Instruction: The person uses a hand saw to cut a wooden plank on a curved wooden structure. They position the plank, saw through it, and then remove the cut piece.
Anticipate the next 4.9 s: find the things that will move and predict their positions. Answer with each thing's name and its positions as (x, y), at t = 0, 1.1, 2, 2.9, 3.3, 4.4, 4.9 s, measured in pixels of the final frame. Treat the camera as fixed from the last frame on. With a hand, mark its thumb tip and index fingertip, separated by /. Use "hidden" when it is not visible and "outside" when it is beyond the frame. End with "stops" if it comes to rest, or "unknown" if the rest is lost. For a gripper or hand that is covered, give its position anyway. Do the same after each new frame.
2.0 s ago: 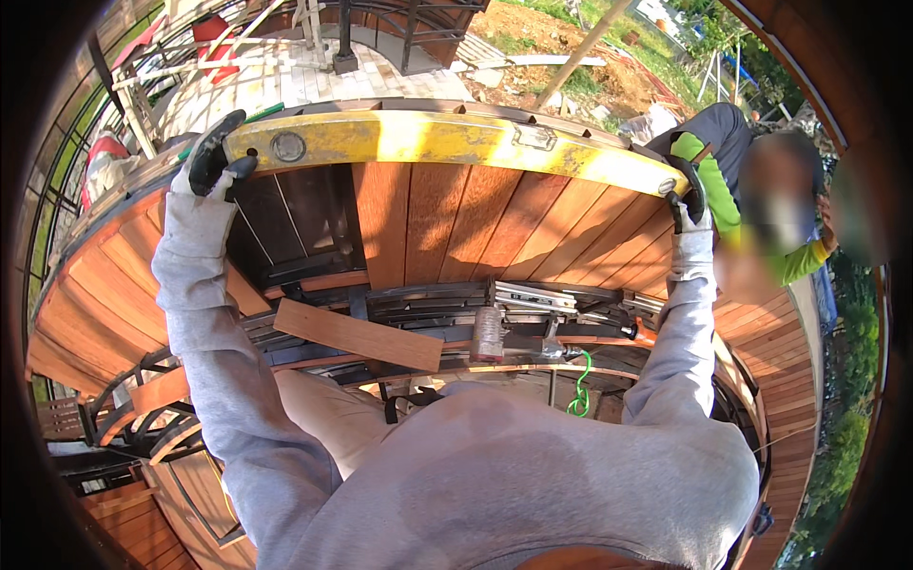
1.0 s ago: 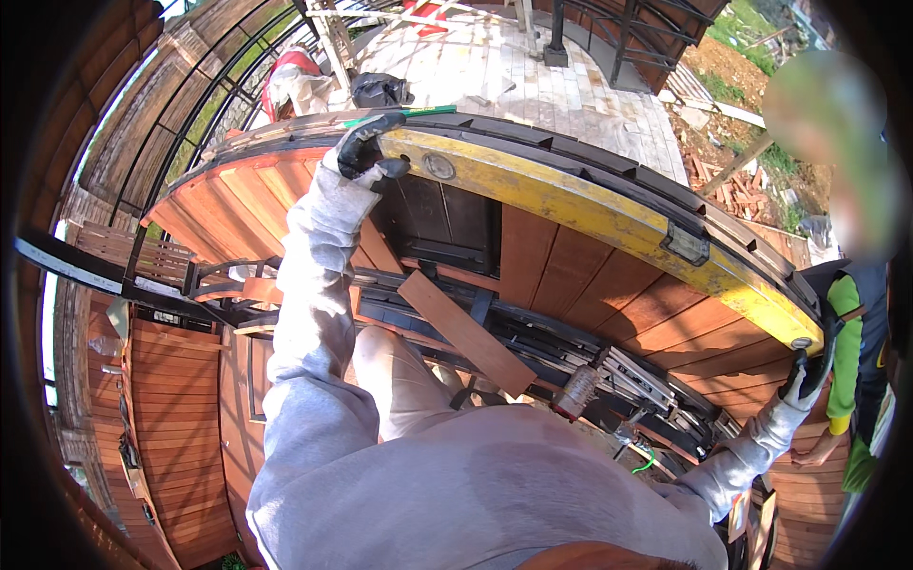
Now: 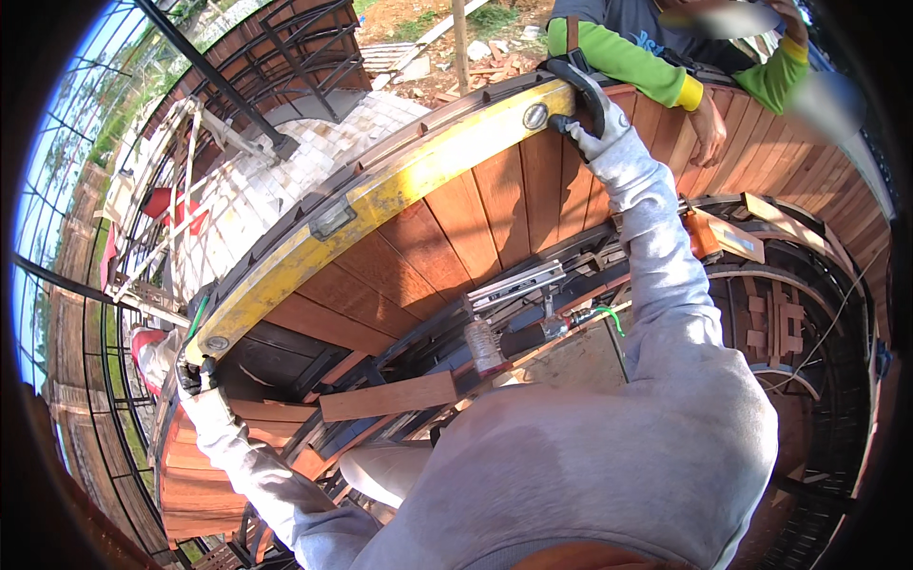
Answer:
yellow spirit level: (374, 199) (394, 175) (410, 172) (404, 185) (406, 191) stops
left hand: (205, 359)/(195, 346) (235, 321)/(219, 299) (247, 311)/(230, 294) (245, 318)/(230, 299) stops
right hand: (565, 121)/(561, 67) (626, 91)/(624, 59) (622, 105)/(635, 57) stops

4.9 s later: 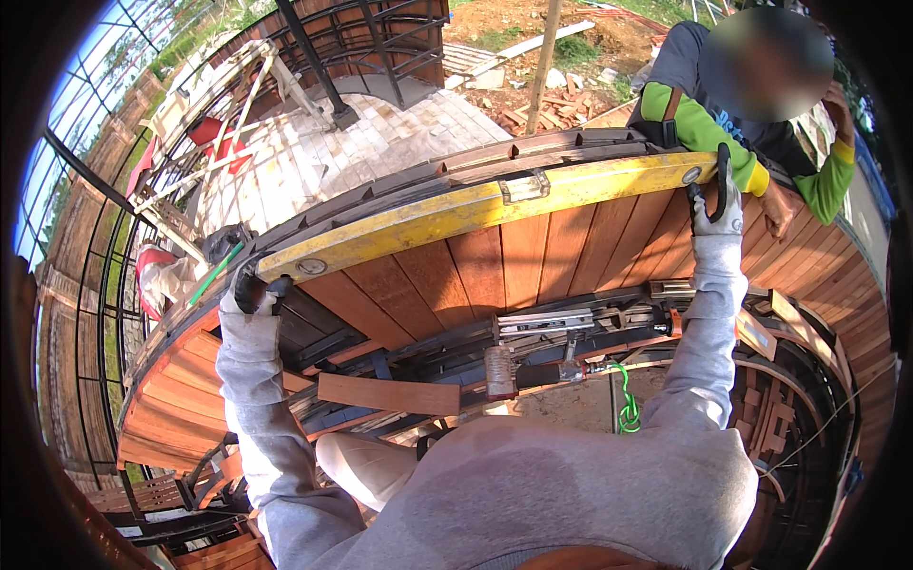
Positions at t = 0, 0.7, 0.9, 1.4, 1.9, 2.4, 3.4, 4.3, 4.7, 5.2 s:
yellow spirit level: (478, 207) (498, 181) (458, 150) (420, 171) (445, 169) (436, 152) stops
left hand: (281, 281)/(269, 257) (283, 272)/(274, 247) (235, 250)/(225, 230) (245, 263)/(226, 232) (232, 261)/(207, 238) (213, 271)/(184, 253) (142, 549)/(107, 527) (403, 415)/(396, 373) (416, 407)/(414, 373) (422, 409)/(418, 371)
right hand: (697, 188)/(724, 147) (697, 173)/(715, 138) (685, 149)/(698, 112) (648, 142)/(648, 106) (641, 155)/(663, 124) (635, 159)/(653, 151) (657, 145)/(660, 140) (661, 136)/(664, 132) (657, 137)/(664, 131) (656, 132)/(669, 125)

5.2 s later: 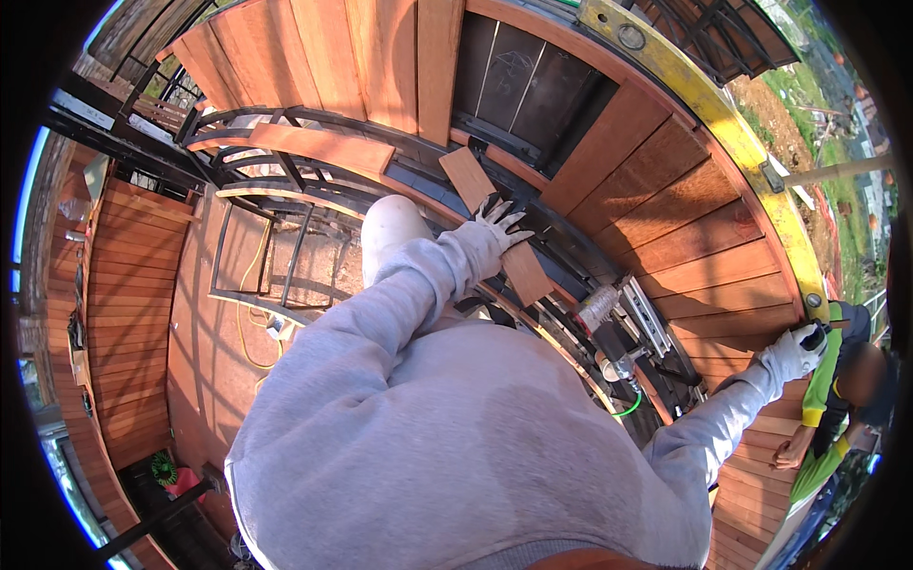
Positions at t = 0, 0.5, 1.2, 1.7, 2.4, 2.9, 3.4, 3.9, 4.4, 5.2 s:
short wooden plank: (495, 227) (522, 163) (565, 118) (565, 125) (562, 126) (559, 124) (556, 122) (533, 110) stops
left hand: (496, 263)/(528, 235) (493, 179)/(507, 149) (567, 119)/(560, 92) (546, 145)/(533, 123) (522, 161)/(524, 148) (517, 163)/(521, 145) (514, 147)/(516, 140) (512, 127)/(511, 111) (503, 125)/(506, 110) (497, 133)/(499, 118)

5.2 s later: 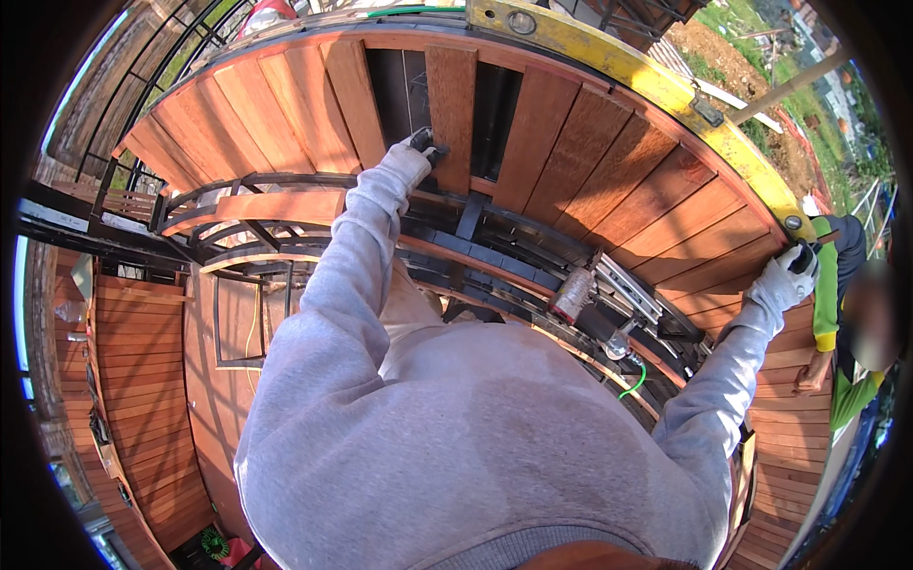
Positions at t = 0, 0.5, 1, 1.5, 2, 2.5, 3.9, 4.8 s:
left hand: (438, 151)/(437, 136) (439, 167)/(436, 147) (445, 166)/(433, 151) (453, 268)/(450, 229) (414, 251)/(412, 220) (412, 257)/(416, 221) (446, 242)/(459, 212) (436, 404)/(463, 398)
right hand: (798, 244)/(802, 243) (797, 245)/(801, 243) (797, 244)/(801, 240) (799, 248)/(805, 251) (806, 261)/(807, 266) (818, 309)/(821, 296) (337, 455)/(334, 456) (333, 464)/(331, 458)

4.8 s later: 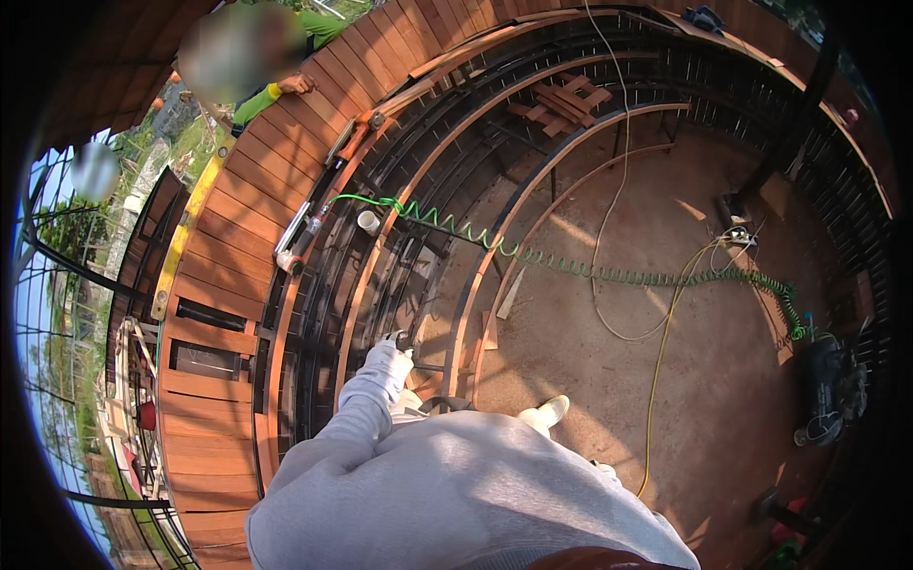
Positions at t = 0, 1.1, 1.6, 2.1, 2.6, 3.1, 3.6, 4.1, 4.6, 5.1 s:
left hand: (408, 357)/(398, 335) (613, 305)/(607, 303) (737, 242)/(735, 244) (748, 237)/(745, 238) (784, 222)/(778, 223) (787, 233)/(781, 233) (807, 190)/(802, 190) (798, 218)/(793, 220) (827, 244)/(824, 249) (819, 273)/(815, 278)
right hand: (591, 458)/(586, 462) (696, 415)/(691, 426) (738, 404)/(730, 409) (839, 350)/(838, 357) (839, 357)/(836, 362) (847, 355)/(843, 361) (864, 260)/(865, 263) (861, 170)/(864, 162) unknown

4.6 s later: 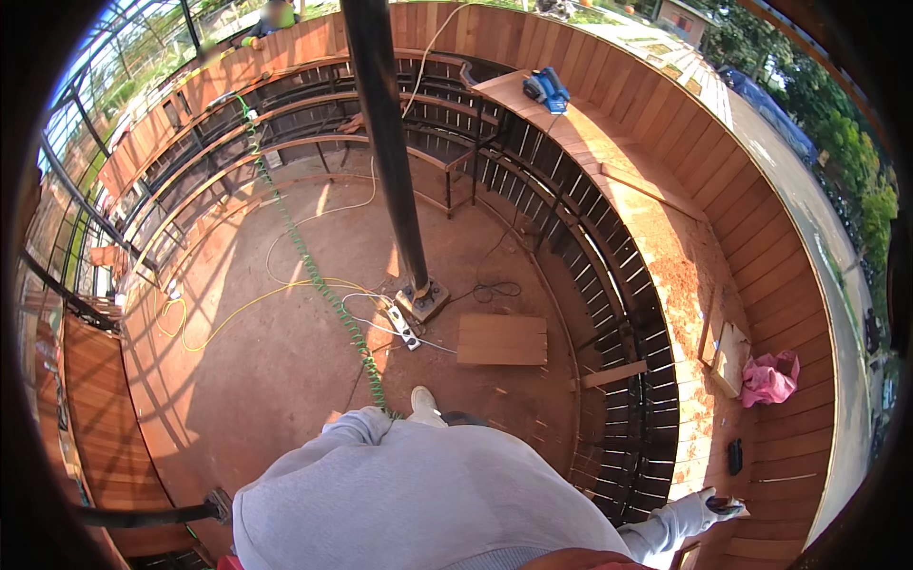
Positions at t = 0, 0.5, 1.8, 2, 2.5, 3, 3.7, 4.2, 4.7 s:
hand saw: (736, 506) (728, 191) (292, 219) (265, 220) (227, 194) (202, 169) (207, 157) (211, 148) (204, 134)
left hand: (390, 421)/(389, 422) (341, 410)/(340, 410) (214, 331)/(216, 329) (231, 328)/(234, 331) (197, 312)/(199, 317) (176, 249)/(179, 253) (163, 226)/(165, 230) (160, 192)/(160, 194) (162, 99)/(161, 96)
right hand: (722, 490)/(743, 503) (651, 250)/(723, 250) (307, 221)/(303, 212) (279, 222)/(279, 215) (237, 199)/(239, 192) (208, 175)/(212, 167) (210, 161)/(213, 159) (211, 153)/(215, 150) (197, 134)/(204, 130)

